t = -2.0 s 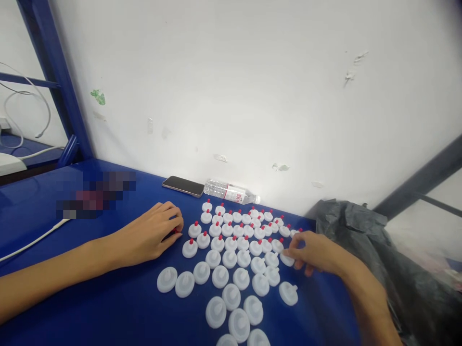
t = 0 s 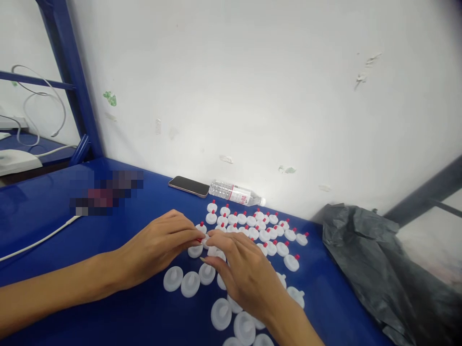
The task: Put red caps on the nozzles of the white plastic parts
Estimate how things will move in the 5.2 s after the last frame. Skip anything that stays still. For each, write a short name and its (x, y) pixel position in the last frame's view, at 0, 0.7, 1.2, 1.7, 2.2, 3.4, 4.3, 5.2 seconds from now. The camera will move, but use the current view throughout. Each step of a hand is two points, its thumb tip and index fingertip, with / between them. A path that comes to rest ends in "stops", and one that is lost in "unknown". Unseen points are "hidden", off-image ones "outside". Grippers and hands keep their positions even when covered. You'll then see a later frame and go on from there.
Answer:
white plastic nozzle part: (214, 247) (222, 243) (277, 226) (279, 262) stops
white plastic nozzle part: (263, 268) (263, 268) (263, 268) (263, 268) (264, 257) (215, 257) (210, 255) (266, 264)
small red cap: (201, 240) (211, 236) (270, 220) hidden hidden (284, 256) stops
small red cap: hidden hidden hidden hidden (187, 221) (202, 248) hidden hidden
left hand: (197, 246)/(206, 242) (197, 239)/(206, 230) (183, 230)/(181, 227) (188, 227)/(189, 227) (195, 227)/(198, 225) (200, 254)/(208, 248) (201, 254)/(210, 260) (179, 228)/(173, 227)
right hand: (209, 259)/(202, 244) (225, 249)/(211, 232) (271, 224)/(269, 221) (282, 255)/(282, 256) (270, 254)/(270, 257) (203, 274)/(204, 241) (211, 261)/(198, 249) (266, 259)/(271, 261)

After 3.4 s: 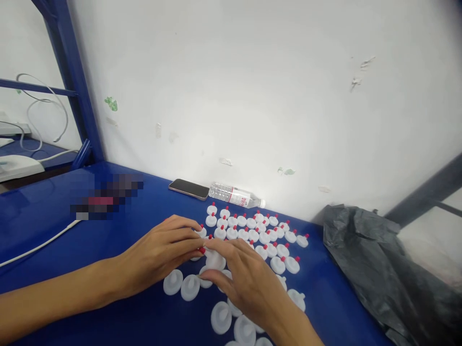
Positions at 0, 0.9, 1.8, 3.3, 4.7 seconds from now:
white plastic nozzle part: (214, 259) (210, 258) (266, 266) hidden hidden
white plastic nozzle part: (249, 262) (249, 262) (249, 262) (217, 259) (212, 249)
left hand: (200, 256)/(208, 250) (201, 256)/(210, 262) (180, 230)/(174, 230) (204, 260)/(214, 255) (200, 251)/(205, 256)
right hand: (203, 277)/(204, 244) (211, 263)/(198, 251) (266, 261)/(271, 264) (207, 272)/(212, 247) (222, 263)/(202, 253)

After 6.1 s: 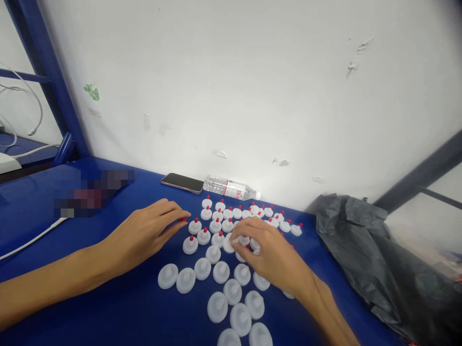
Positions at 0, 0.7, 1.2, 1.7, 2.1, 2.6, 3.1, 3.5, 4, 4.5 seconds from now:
white plastic nozzle part: (230, 243) (213, 255) (211, 258) (207, 252) (224, 230) (232, 250) hidden hidden hidden hidden
white plastic nozzle part: (213, 254) (213, 254) (213, 254) (213, 254) (213, 254) (213, 254) (213, 254) (214, 253) (215, 245) (215, 238)
small red cap: (185, 219) (192, 236) (197, 250) (195, 252) (216, 232) (232, 242) hidden hidden hidden hidden
left hand: (186, 226)/(190, 219) (189, 259)/(206, 252) (192, 257)/(198, 256) (192, 257)/(199, 264) (184, 219)/(189, 219) (176, 226)/(167, 227) (174, 229)/(171, 225) (172, 227)/(165, 228) (183, 221)/(181, 221) (188, 240)/(200, 230)
right hand: (237, 244)/(233, 243) (199, 271)/(208, 247) (202, 269)/(204, 256) (208, 265)/(199, 265) (227, 236)/(215, 224) (230, 246)/(233, 245) (221, 256)/(218, 253) (215, 260)/(209, 256) (214, 258)/(211, 241) (227, 255)/(202, 246)

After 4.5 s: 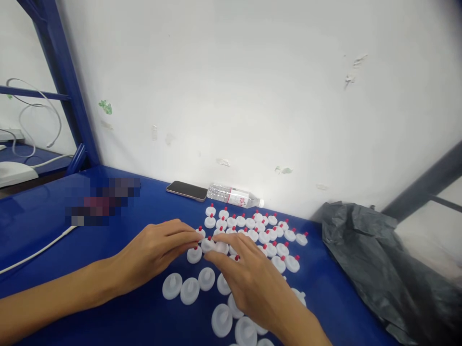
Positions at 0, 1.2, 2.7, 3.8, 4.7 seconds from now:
white plastic nozzle part: (220, 247) (210, 259) (230, 235) (213, 261) hidden
white plastic nozzle part: (206, 279) (206, 279) (206, 279) (206, 279) (213, 257)
small red cap: (199, 240) (197, 253) (224, 228) hidden hidden
left hand: (194, 248)/(205, 239) (195, 258)/(201, 267) (180, 216)/(176, 224) (171, 223)/(167, 227) (169, 226)/(169, 230)
right hand: (232, 265)/(207, 256) (232, 276)/(207, 282) (240, 252)/(218, 238) (224, 268)/(207, 259) (225, 261)/(218, 260)

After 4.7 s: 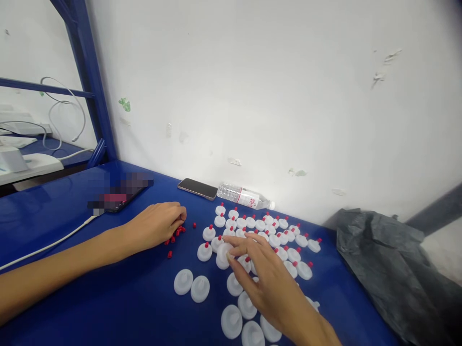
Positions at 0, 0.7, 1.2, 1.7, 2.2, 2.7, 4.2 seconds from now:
white plastic nozzle part: (224, 256) (241, 268) (232, 277) (232, 273) (227, 262) (224, 266) (219, 268)
small red cap: hidden hidden hidden hidden (212, 257) hidden (222, 264)
left hand: (180, 222)/(180, 225) (203, 231)/(208, 228) (209, 276)/(227, 273) (211, 276)/(228, 271) (208, 265)/(220, 266) unknown
right hand: (237, 261)/(231, 260) (219, 279)/(237, 264) (210, 291)/(226, 274) (214, 286)/(227, 273) (221, 275)/(223, 274) (218, 277)/(219, 277) (225, 267)/(223, 266)

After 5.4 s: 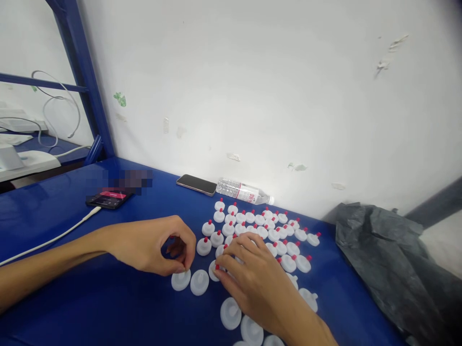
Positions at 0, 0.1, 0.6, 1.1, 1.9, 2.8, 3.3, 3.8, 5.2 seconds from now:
white plastic nozzle part: (180, 279) (181, 278) (184, 277) (189, 265) (199, 250) (199, 256) stops
white plastic nozzle part: (199, 282) (199, 282) (199, 282) (199, 282) (201, 285) (220, 259) (222, 247) (224, 247) (222, 254)
left hand: (181, 268)/(190, 279) (181, 267)/(188, 280) (188, 274)/(192, 281) (196, 261)/(192, 263) (202, 247)/(211, 242) (185, 226)/(183, 226) (204, 247)/(218, 240) (202, 246)/(218, 239) (205, 248)/(214, 251)
right hand: (220, 269)/(219, 268) (220, 268)/(219, 267) (220, 269)/(219, 269) (219, 267)/(219, 268) (205, 299)/(203, 286) (220, 270)/(206, 260) (232, 266)/(212, 258) (236, 266)/(212, 258) (234, 266)/(216, 267)

